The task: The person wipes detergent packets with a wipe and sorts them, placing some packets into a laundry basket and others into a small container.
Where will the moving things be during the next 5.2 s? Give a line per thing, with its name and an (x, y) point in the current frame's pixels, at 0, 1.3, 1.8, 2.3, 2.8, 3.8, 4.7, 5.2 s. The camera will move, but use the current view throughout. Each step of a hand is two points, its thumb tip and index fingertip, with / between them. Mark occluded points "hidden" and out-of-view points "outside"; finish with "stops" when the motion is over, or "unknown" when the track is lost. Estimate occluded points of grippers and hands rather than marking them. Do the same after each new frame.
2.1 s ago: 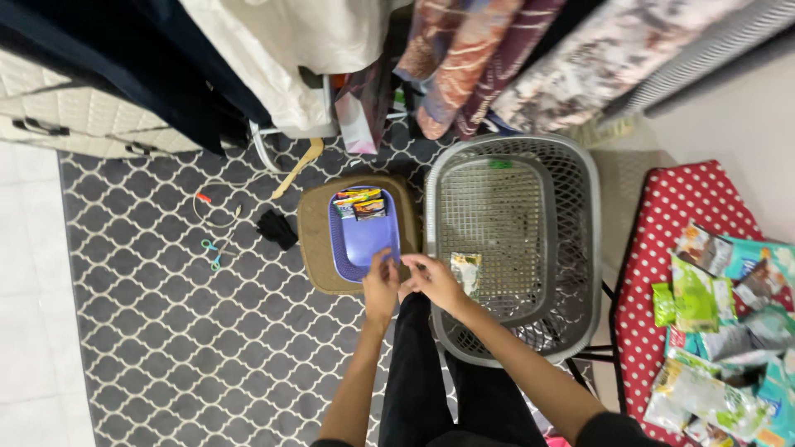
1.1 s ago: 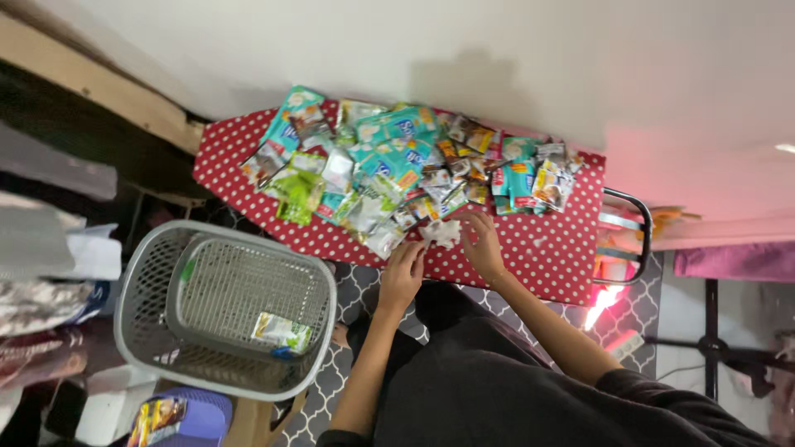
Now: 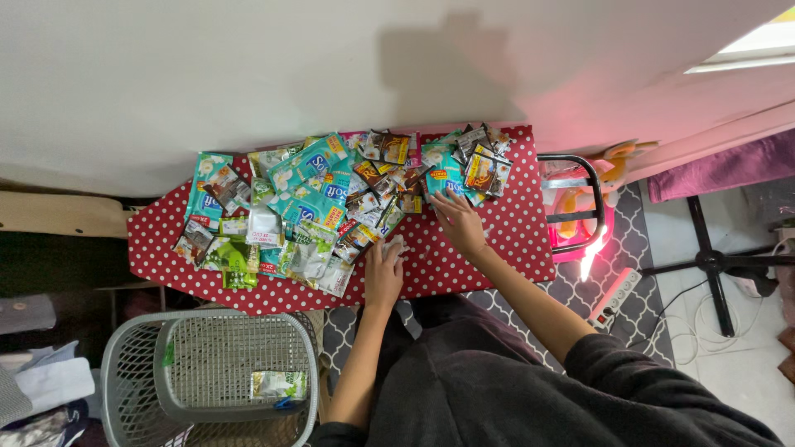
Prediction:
crumpled white wipe: (394, 248) (397, 220) (406, 218) (391, 247) (391, 259) (373, 244) (391, 224) (391, 240)
teal Soft detergent packet: (447, 184) (419, 236) (422, 240) (416, 240) (412, 255) (409, 253) (447, 242) (397, 251)
left hand: (400, 259)/(399, 244) (407, 236)/(394, 212) (415, 234)/(405, 209) (386, 257)/(387, 242) (393, 259)/(388, 242) (381, 265)/(371, 243) (387, 251)/(388, 221) (399, 265)/(398, 261)
right hand: (436, 210)/(429, 196) (428, 269)/(440, 228) (427, 270)/(443, 227) (439, 260)/(447, 244) (435, 271)/(435, 239) (434, 264)/(437, 235) (454, 234)/(456, 220) (423, 219)/(417, 220)

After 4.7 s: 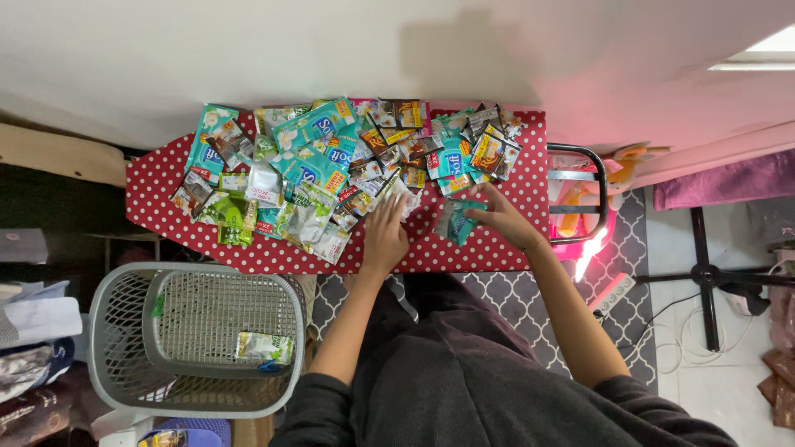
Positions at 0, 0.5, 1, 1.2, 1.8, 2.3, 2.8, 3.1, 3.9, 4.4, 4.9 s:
teal Soft detergent packet: (461, 220) (412, 221) (348, 249) (323, 273) (251, 355) (238, 363) (258, 352) (268, 349) (265, 346) (263, 325) (263, 325)
left hand: (396, 225)/(401, 194) (408, 240)/(407, 236) (347, 272)/(346, 263) (318, 295)/(313, 288) (240, 381)/(239, 372) (231, 384)/(217, 383) (261, 368)/(246, 364) (269, 364)/(254, 360) (267, 365)/(252, 360) (248, 322)/(234, 307) (380, 241)/(380, 222)
right hand: (468, 213)/(471, 198) (439, 193)/(432, 194) (366, 261)/(363, 250) (336, 283)/(331, 272) (259, 352)/(253, 340) (252, 353)/(241, 345) (263, 348)/(254, 337) (276, 345)/(270, 333) (274, 341)/(269, 331) (275, 295)/(262, 294) (410, 228)/(402, 208)

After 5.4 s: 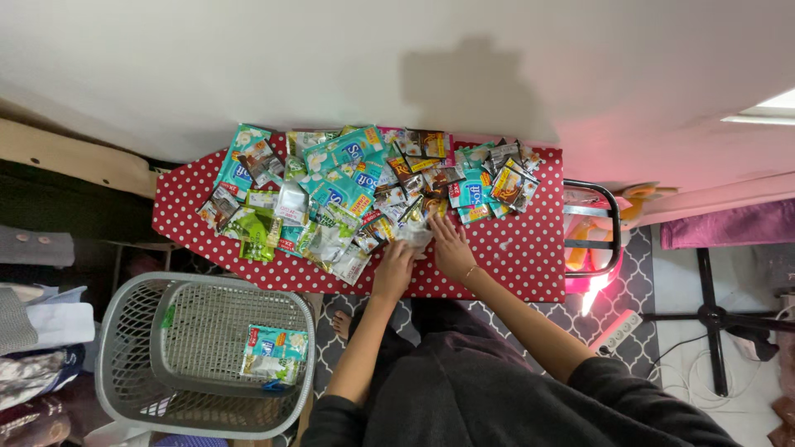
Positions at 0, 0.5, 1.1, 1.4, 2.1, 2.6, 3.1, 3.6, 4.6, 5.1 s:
crumpled white wipe: (414, 236) (412, 233) (426, 223) (419, 207) (418, 241) (410, 221) (411, 216) (409, 258) (422, 230) (404, 246)
small brown and yellow sachet: (435, 211) (424, 228) (428, 229) (430, 230) (420, 225) (427, 231) (427, 231) (409, 236) (433, 246) (423, 241)
left hand: (415, 257)/(415, 247) (408, 248)/(408, 239) (432, 251)/(430, 231) (423, 234)/(417, 213) (410, 239)/(414, 233) (415, 245)/(414, 221) (411, 239)/(406, 213) (402, 276)/(406, 264) (425, 251)/(419, 228) (419, 270)/(407, 242)
right hand: (439, 249)/(432, 217) (439, 272)/(429, 246) (447, 277)/(433, 253) (450, 276)/(427, 250) (446, 275)/(426, 250) (445, 277)/(425, 249) (441, 276)/(424, 249) (424, 261)/(416, 227) (442, 243)/(438, 237) (442, 240)/(438, 239)

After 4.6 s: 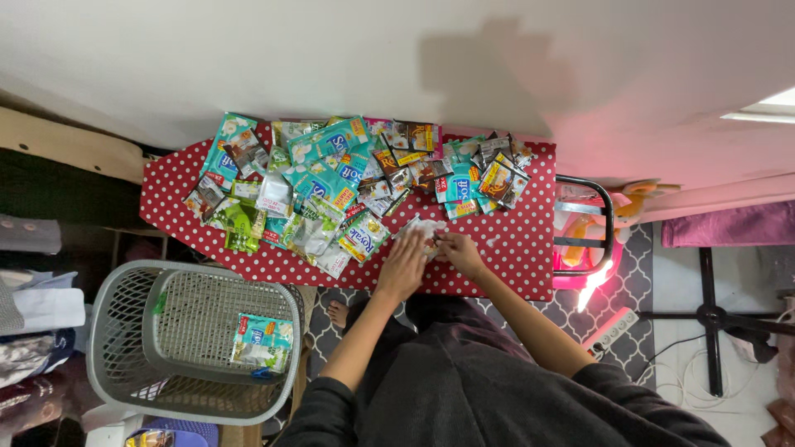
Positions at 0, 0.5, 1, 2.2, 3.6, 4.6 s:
crumpled white wipe: (420, 230) (401, 246) (410, 224) (408, 253) stops
small brown and yellow sachet: (431, 246) (421, 241) (450, 247) (299, 340) outside outside
left hand: (422, 251)/(417, 228) (416, 271)/(405, 243) (407, 248)/(400, 228) (270, 374)/(262, 370) outside outside
right hand: (441, 243)/(436, 236) (441, 240)/(436, 239) (467, 232)/(462, 225) (309, 333)/(308, 323) outside outside

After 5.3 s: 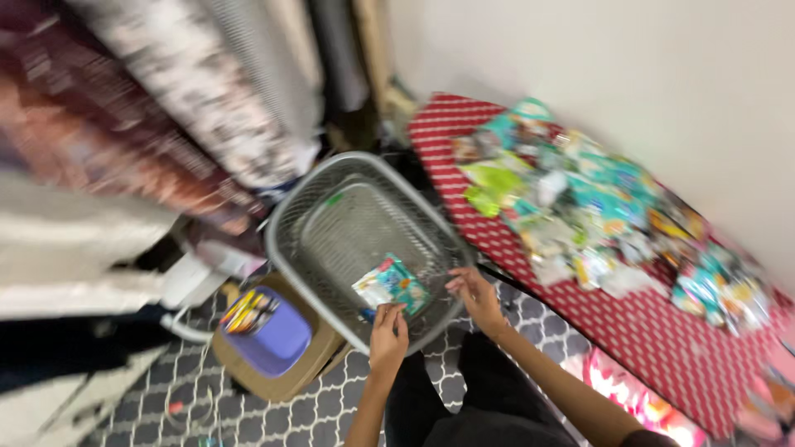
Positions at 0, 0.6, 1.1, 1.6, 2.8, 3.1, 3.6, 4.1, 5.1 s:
crumpled white wipe: (631, 281) (631, 281) (625, 281) (623, 270) (648, 288) (637, 289) (618, 260) (622, 265) (629, 264)
teal Soft detergent packet: (704, 281) (704, 281) (699, 284) (749, 290) (668, 303) (655, 292) (647, 295) stops
left hand: (401, 317)/(403, 305) (641, 310)/(658, 299) (623, 303)/(637, 288) (641, 287)/(637, 279) (663, 307)/(669, 296) (651, 310)/(657, 297) (633, 289)/(632, 268) (635, 296)/(638, 274) (633, 289)/(639, 270)
right hand: (460, 282)/(452, 273) (672, 314)/(679, 299) (654, 302)/(674, 284) (717, 307)/(738, 291) (665, 323)/(689, 296) (649, 327)/(666, 304) (647, 327)/(678, 305) stops

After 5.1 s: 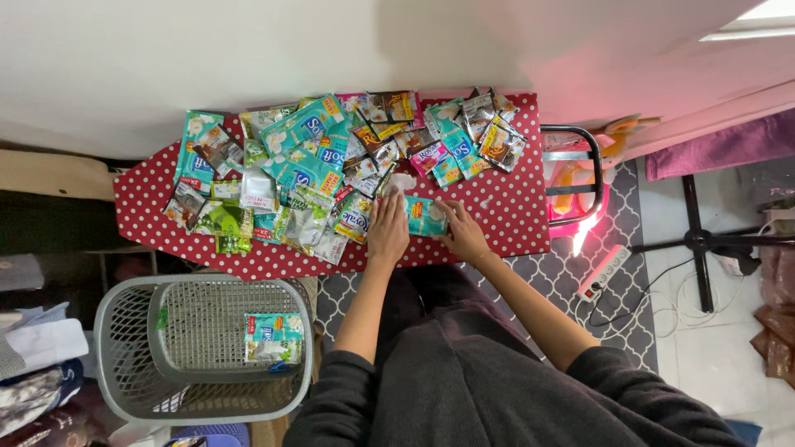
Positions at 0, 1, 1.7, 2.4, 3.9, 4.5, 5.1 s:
crumpled white wipe: (400, 185) (361, 220) (359, 212) (439, 223) (379, 192) (369, 215) (369, 215)
teal Soft detergent packet: (420, 215) (416, 214) (409, 223) (408, 224) (430, 216) (398, 224) (370, 263)
left hand: (406, 215)/(399, 193) (358, 236)/(356, 222) (356, 226)/(358, 214) (432, 251)/(439, 233) (391, 220)/(380, 201) (381, 223)/(399, 219) (352, 266)/(351, 256)
right hand: (437, 240)/(437, 201) (446, 215)/(444, 210) (440, 214)/(440, 219) (449, 218)/(444, 211) (465, 200)/(460, 209) (409, 255)/(407, 244) (382, 249)/(375, 241)

